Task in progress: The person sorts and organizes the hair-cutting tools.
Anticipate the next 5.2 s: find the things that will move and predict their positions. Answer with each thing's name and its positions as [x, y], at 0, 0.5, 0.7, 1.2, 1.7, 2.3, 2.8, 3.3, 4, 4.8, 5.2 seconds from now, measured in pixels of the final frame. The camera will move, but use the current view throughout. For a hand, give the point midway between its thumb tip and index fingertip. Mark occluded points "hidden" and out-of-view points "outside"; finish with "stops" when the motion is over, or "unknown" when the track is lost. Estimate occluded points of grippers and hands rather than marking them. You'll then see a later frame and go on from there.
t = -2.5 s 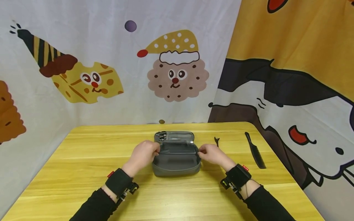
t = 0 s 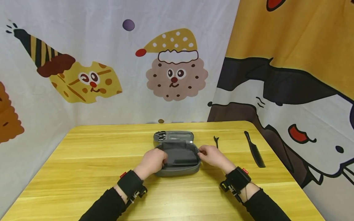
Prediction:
left hand: [165, 163] [163, 165] [163, 166] [163, 164] [164, 164] [164, 165] [169, 167] [170, 157] [160, 146] [153, 155] [154, 154]
right hand: [199, 155] [200, 155] [200, 155] [200, 155] [200, 154] [211, 146] [224, 143] [236, 140] [245, 136] [251, 135] [251, 139]

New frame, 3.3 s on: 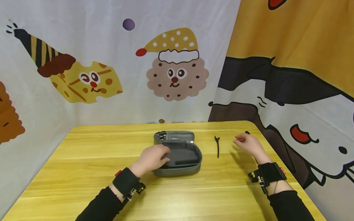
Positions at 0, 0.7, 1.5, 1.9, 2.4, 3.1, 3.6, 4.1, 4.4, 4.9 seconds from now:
left hand: [171, 158] [161, 147] [154, 155] stops
right hand: [236, 140] [246, 136] [252, 135] [252, 139] [253, 144] [253, 142] [252, 144] [249, 144] stops

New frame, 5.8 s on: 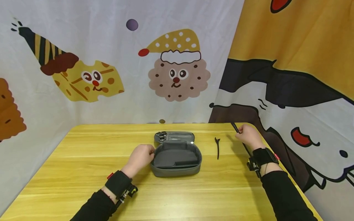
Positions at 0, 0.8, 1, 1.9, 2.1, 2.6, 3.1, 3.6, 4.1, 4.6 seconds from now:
wide black comb with handle: [244, 143] [222, 133] [216, 132] [189, 142] [190, 145] [190, 149] [189, 150] [185, 149] [182, 149] [181, 151]
left hand: [155, 155] [155, 154] [155, 154] [175, 139] [176, 143] [175, 150] [174, 151] [169, 152] [166, 154] [165, 155]
right hand: [242, 135] [218, 125] [213, 126] [189, 142] [187, 145] [184, 149] [183, 151] [188, 143] [207, 138] [205, 155]

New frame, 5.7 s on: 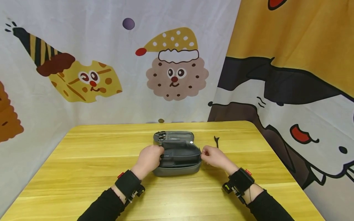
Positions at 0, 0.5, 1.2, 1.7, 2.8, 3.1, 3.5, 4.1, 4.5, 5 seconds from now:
left hand: [161, 157] [160, 156] [161, 158] [162, 159] [163, 157] [163, 157] [163, 157] [162, 157] [165, 160] [170, 154]
right hand: [205, 157] [205, 157] [206, 157] [206, 157] [205, 157] [206, 158] [206, 158] [205, 156] [210, 149] [218, 145]

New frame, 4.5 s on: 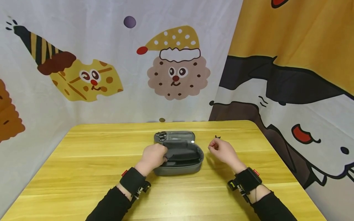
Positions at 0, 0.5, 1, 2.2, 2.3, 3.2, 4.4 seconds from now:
black hair sectioning clip: [218, 138] [218, 138] [218, 138] [219, 146] [218, 146] [218, 146] [193, 140]
left hand: [166, 160] [171, 154] [168, 149] [167, 153] [167, 153] [174, 155] [183, 146]
right hand: [211, 148] [219, 145] [221, 148] [221, 151] [221, 152] [222, 150] [201, 143]

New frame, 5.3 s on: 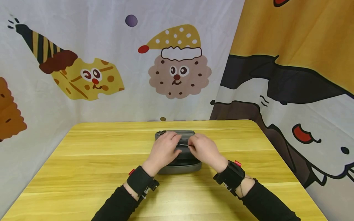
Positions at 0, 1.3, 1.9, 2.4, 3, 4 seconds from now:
black hair sectioning clip: [185, 145] [182, 146] [181, 147] [177, 146] stops
left hand: [182, 144] [180, 148] [177, 147] [171, 146] [170, 147] [169, 149]
right hand: [190, 147] [185, 148] [186, 148] [194, 146] [202, 148] [201, 150]

